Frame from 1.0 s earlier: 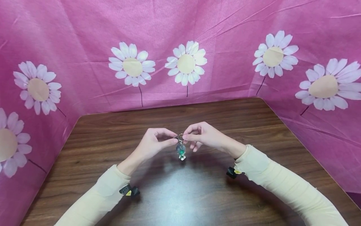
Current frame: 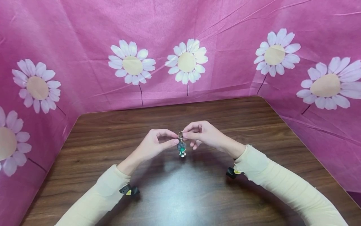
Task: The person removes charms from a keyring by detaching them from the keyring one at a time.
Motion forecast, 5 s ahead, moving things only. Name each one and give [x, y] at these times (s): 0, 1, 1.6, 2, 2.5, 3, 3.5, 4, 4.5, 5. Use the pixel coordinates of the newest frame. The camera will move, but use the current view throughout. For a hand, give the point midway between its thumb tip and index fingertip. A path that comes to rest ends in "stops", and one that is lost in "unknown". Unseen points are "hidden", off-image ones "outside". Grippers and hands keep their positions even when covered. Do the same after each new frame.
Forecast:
green and white figure charm: [182, 151] [186, 150] [188, 149] [192, 146] [194, 145] [196, 144] stops
right hand: [186, 137] [184, 140] [184, 144] [185, 140] [185, 138] [185, 139] [186, 139] [186, 141] [185, 139] [184, 138]

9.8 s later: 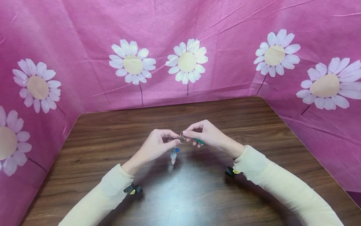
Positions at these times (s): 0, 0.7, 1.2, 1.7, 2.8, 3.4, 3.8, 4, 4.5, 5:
green and white figure charm: [199, 142] [199, 142] [198, 146] [198, 142] [200, 142] [199, 144] [198, 145] [198, 146] [194, 148] [193, 143]
right hand: [186, 136] [190, 138] [186, 141] [186, 137] [187, 136] [189, 140] [187, 142] [187, 144] [180, 145] [181, 137]

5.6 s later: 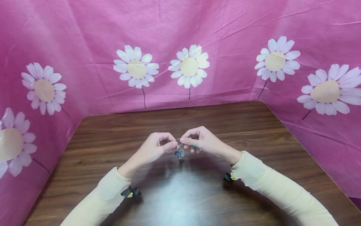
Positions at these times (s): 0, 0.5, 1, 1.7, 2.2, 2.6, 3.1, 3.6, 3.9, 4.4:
left hand: [180, 146] [183, 142] [183, 143] [184, 143] [185, 143] [181, 138] [181, 141] [183, 147] [184, 143] [184, 141]

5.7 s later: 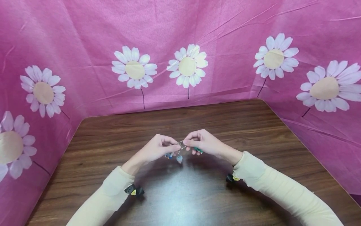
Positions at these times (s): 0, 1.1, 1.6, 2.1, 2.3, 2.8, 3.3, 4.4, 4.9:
green and white figure charm: [198, 150] [197, 148] [199, 149] hidden hidden hidden hidden [198, 137] [205, 136]

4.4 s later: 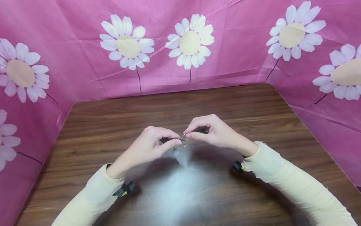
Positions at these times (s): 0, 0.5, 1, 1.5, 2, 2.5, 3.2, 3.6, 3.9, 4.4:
metal keyring with blue and pale charms: [179, 146] [174, 142] [168, 144] [159, 148] [160, 150] [163, 150] [166, 150] [163, 150] [158, 150] [177, 136]
green and white figure charm: [203, 131] [211, 130] [217, 129] [228, 128] [221, 126] stops
left hand: [184, 145] [179, 139] [172, 140] [164, 144] [166, 146] [168, 145] [171, 145] [168, 146] [163, 144] [182, 135]
right hand: [190, 138] [191, 144] [213, 119] [231, 115] [226, 117] [225, 119] [225, 119] [225, 118] [223, 115] [188, 141]

